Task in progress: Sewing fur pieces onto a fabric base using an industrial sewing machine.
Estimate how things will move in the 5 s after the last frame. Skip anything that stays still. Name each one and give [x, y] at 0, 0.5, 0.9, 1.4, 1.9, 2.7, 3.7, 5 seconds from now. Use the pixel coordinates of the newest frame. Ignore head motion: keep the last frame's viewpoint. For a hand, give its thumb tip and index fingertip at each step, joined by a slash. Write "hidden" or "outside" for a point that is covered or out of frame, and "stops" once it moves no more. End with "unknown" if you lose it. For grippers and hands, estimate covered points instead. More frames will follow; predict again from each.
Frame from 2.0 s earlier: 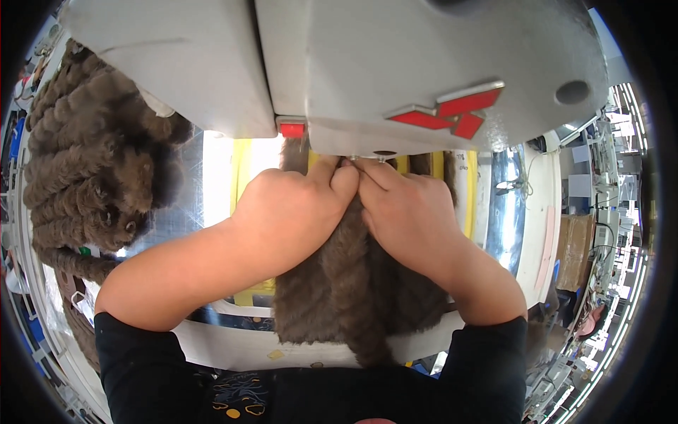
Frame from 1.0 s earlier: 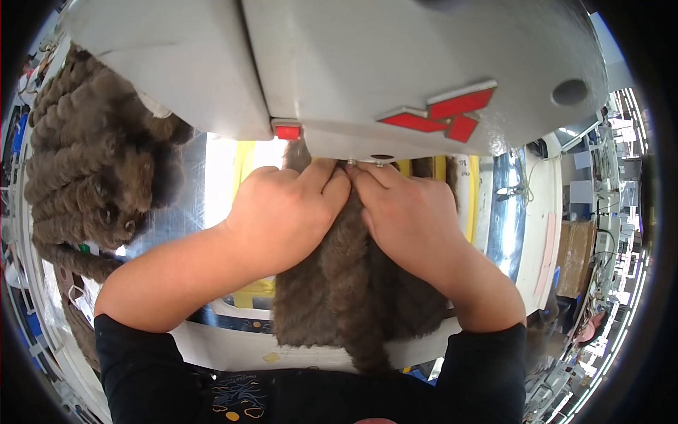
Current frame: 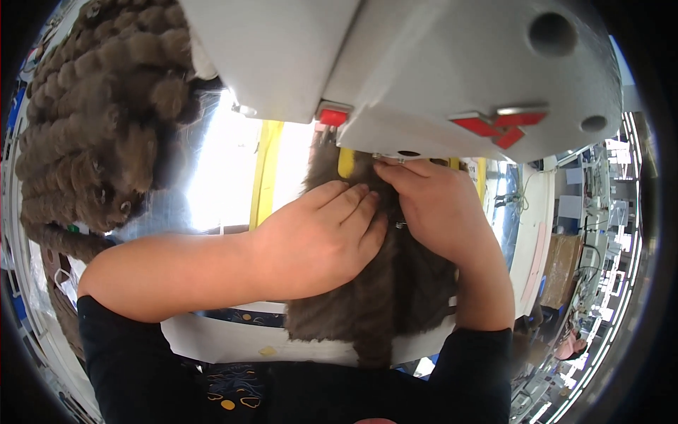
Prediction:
twisted brown fur strap: [374, 278] [377, 286] [383, 276] [392, 264] [370, 257] [357, 254] [355, 269] [336, 261]
brown fur panel with silver logo: [408, 265] [409, 265] [411, 257] [420, 246] [403, 241] [390, 251] [385, 270] [391, 276]
left hand: [353, 247]/[375, 213] [358, 243]/[373, 211] [359, 225]/[372, 194] [366, 206]/[372, 180] [345, 198]/[360, 168] [327, 191]/[341, 168] [322, 218]/[334, 195] [333, 347]/[355, 331]
right hand: [404, 193]/[383, 169] [416, 179]/[389, 161] [416, 164]/[398, 152] [420, 136]/[419, 119] [417, 143]/[409, 127] [396, 183]/[368, 161] [392, 221]/[370, 198] [386, 205]/[369, 177]

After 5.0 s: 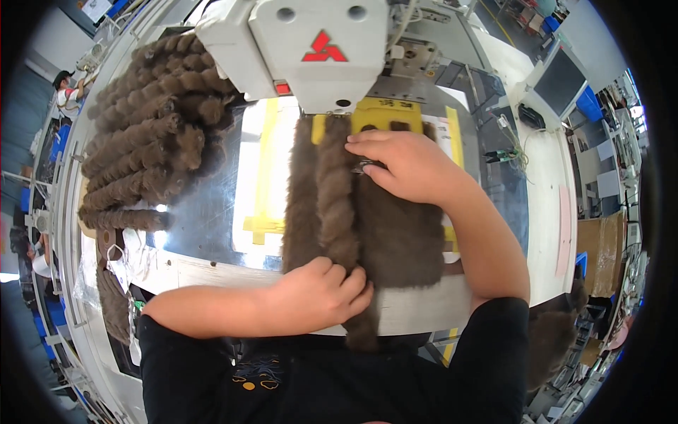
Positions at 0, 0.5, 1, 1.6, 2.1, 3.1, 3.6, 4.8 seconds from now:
twisted brown fur strap: [337, 217] [209, 225] [223, 255] [268, 259] [285, 259] [344, 221] [335, 244] [341, 213]
brown fur panel with silver logo: [376, 217] [305, 209] [311, 184] stops
left hand: [339, 301]/[360, 285] [196, 287]/[176, 263] [224, 307]/[202, 295] [272, 342]/[272, 352] [305, 385]/[282, 371] [349, 243]/[357, 234] [332, 248]/[353, 227] [322, 222]/[340, 194]
right hand: [372, 168]/[355, 148] [357, 174]/[343, 153] [261, 277]/[267, 279] [270, 289]/[278, 311] [299, 345]/[306, 355] [383, 255]/[392, 209] [374, 254]/[364, 240] [351, 239]/[371, 229]

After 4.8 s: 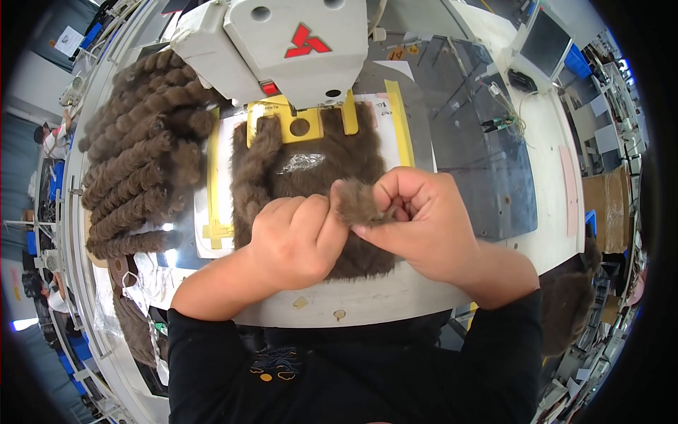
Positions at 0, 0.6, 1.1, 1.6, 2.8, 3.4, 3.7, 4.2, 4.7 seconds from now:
twisted brown fur strap: [344, 207] [345, 200] [338, 211] [352, 219] [343, 205] [334, 205] [335, 206] [340, 208] [348, 206]
left hand: [327, 218]/[341, 188] [329, 213]/[338, 188] [329, 224]/[324, 223] [366, 242]/[363, 233] [324, 176]/[340, 146] [324, 153]/[327, 141] [322, 156]/[322, 151] [323, 158]/[325, 148] [328, 157]/[329, 145]
right hand: [358, 231]/[376, 218] [361, 224]/[380, 210] [346, 259]/[346, 194] [354, 241]/[365, 216] [351, 123]/[342, 108] [350, 116]/[354, 103] [353, 119]/[354, 107] [350, 108]/[349, 94] [352, 122]/[350, 104]

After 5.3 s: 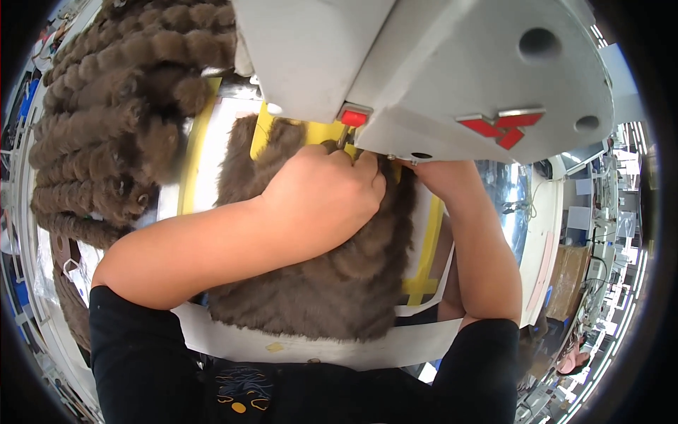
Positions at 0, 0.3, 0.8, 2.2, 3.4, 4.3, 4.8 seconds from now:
twisted brown fur strap: [350, 257] [353, 252] [347, 257] [347, 259] [374, 259] [359, 251] [350, 242]
left hand: [344, 194]/[359, 172] [349, 192]/[356, 176] [348, 190]/[354, 179] [349, 191]/[354, 183] [346, 215]/[373, 177] [321, 202]/[348, 162] [323, 195]/[336, 176]
right hand: [389, 147]/[393, 126] [415, 193]/[409, 177] [398, 197]/[390, 188] [412, 186]/[384, 170] [421, 160]/[405, 153] [411, 143]/[409, 126] [404, 183]/[376, 163]

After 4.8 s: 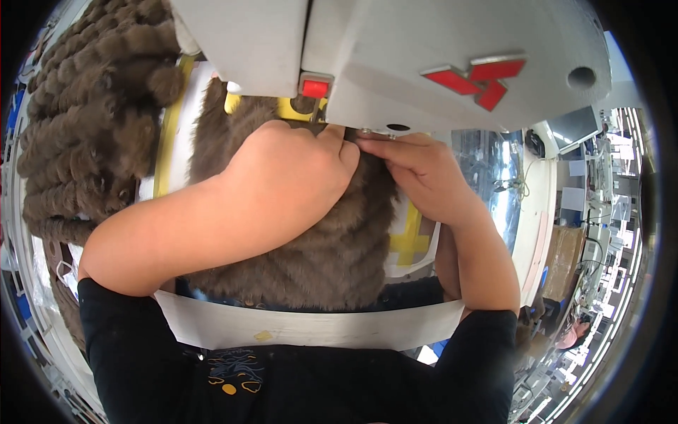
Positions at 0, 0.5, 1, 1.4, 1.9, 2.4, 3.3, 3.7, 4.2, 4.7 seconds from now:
twisted brown fur strap: [337, 225] [339, 225] [333, 244] [342, 252] [343, 252] [347, 258] [399, 282] [369, 310] [486, 335] [480, 340]
brown fur panel with silver logo: [302, 249] [302, 249] [302, 249] [302, 249] [302, 249] [302, 249] [378, 259] [387, 292] [533, 325] [499, 342]
left hand: [307, 176]/[319, 157] [312, 180]/[320, 159] [310, 194]/[325, 165] [309, 207]/[327, 180] [311, 206]/[330, 179] [306, 212]/[325, 181] [359, 294]/[359, 282] [325, 319]/[348, 315] [336, 295]/[370, 270] [333, 269]/[371, 254]
right hand: [391, 161]/[361, 142] [389, 165]/[358, 147] [386, 181]/[358, 166] [388, 184]/[365, 172] [394, 185]/[367, 172] [403, 183]/[379, 170] [449, 222]/[447, 195] [422, 248]/[431, 243] [549, 340]/[560, 329] [527, 353]/[525, 354]

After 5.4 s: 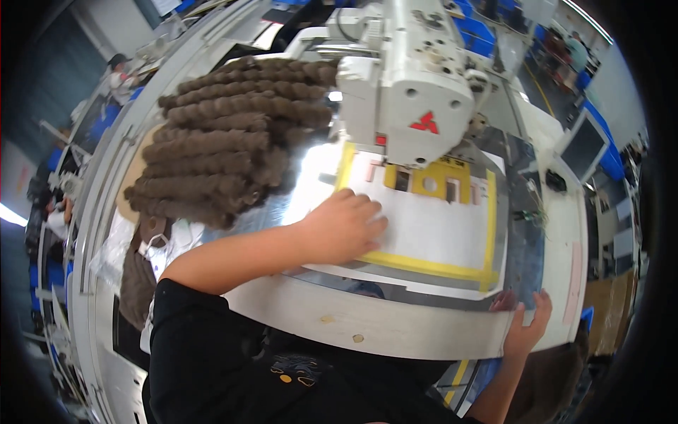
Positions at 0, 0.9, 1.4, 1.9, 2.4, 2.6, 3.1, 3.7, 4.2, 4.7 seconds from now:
brown fur panel with black fabric backing: hidden hidden hidden hidden hidden hidden [177, 314] [141, 279] [308, 239] [442, 286]
left hand: [371, 247]/[380, 224] [172, 298]/[161, 299] [161, 292]/[162, 296] [148, 290]/[140, 297] [176, 303]/[164, 302] [181, 300]/[168, 298] [177, 306]/[167, 306] [121, 274]/[123, 264] [275, 238]/[305, 227] [353, 294]/[373, 256]
right hand: [525, 308]/[536, 295] [493, 284]/[502, 278] [497, 286]/[503, 279] [496, 285]/[502, 280] [506, 285]/[512, 274] [504, 284]/[510, 272] [505, 284]/[510, 273] [508, 284]/[511, 274] [392, 304]/[400, 266] [509, 305]/[516, 278]

